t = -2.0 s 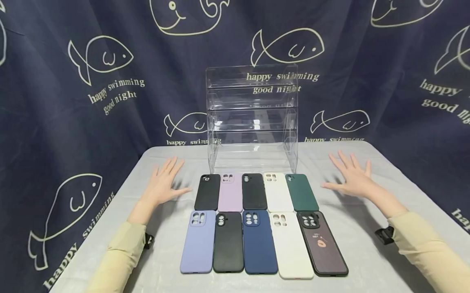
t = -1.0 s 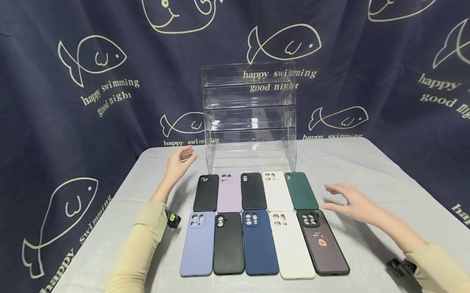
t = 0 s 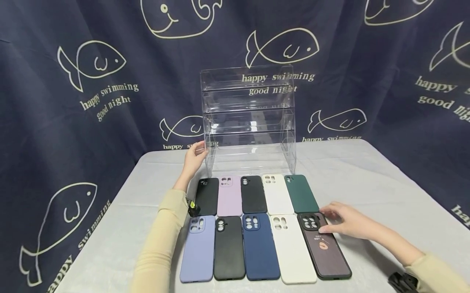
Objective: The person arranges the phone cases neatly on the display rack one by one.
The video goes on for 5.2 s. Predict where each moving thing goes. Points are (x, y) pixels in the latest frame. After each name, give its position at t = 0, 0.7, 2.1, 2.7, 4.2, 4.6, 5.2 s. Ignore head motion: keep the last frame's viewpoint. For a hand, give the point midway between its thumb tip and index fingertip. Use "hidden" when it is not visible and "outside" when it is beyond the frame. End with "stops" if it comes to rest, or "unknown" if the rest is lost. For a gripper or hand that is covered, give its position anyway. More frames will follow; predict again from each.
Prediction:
dark brown phone case with cartoon print: (323, 245) (325, 250) (323, 195) (313, 166) (290, 95) (285, 84) (280, 64)
right hand: (325, 222) (326, 229) (335, 172) (328, 144) (308, 72) (302, 62) (300, 41)

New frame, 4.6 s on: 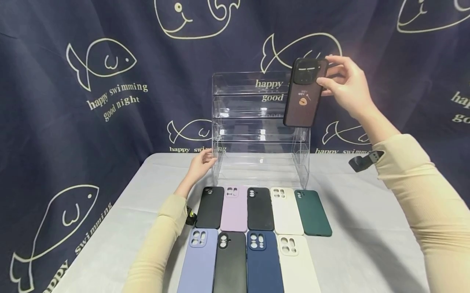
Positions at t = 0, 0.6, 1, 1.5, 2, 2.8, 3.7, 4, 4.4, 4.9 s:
dark brown phone case with cartoon print: (305, 93) (300, 70) (293, 65) (290, 54) (286, 58) (281, 65) stops
right hand: (325, 69) (324, 45) (314, 40) (310, 33) (304, 37) (300, 51) (297, 59) (297, 60) (300, 59) (301, 56)

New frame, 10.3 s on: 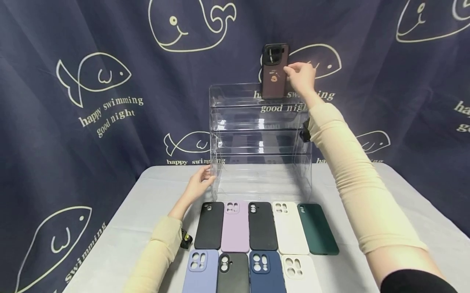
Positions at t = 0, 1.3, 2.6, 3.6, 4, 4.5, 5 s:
dark brown phone case with cartoon print: (275, 72) (244, 76) stops
cream white phone case: (302, 284) (302, 284) (302, 284) (302, 284) (302, 284) (302, 284) (309, 292)
right hand: (291, 65) (277, 79) (300, 147) (324, 226) (328, 250) (322, 269) (322, 275)

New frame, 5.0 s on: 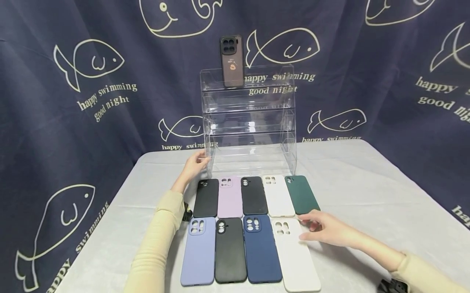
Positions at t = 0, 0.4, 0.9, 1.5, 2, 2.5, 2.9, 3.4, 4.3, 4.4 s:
cream white phone case: (295, 252) (295, 253) (295, 254) (296, 243) (294, 219) (299, 186) (298, 163) (297, 143) (296, 113) (294, 105)
right hand: (303, 229) (303, 235) (305, 237) (304, 225) (309, 209) (316, 176) (315, 154) (313, 134) (311, 103) (310, 95)

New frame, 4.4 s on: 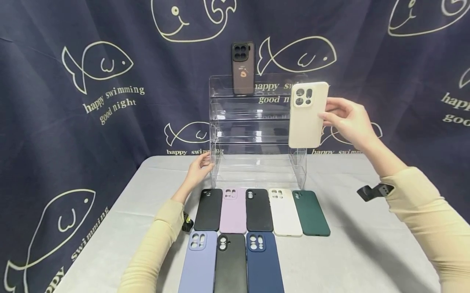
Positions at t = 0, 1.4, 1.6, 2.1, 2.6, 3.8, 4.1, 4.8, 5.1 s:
cream white phone case: (308, 116) (298, 59) (295, 56) (287, 56) (278, 63) (275, 68) stops
right hand: (326, 107) (314, 51) (311, 48) (303, 48) (294, 54) (291, 61) stops

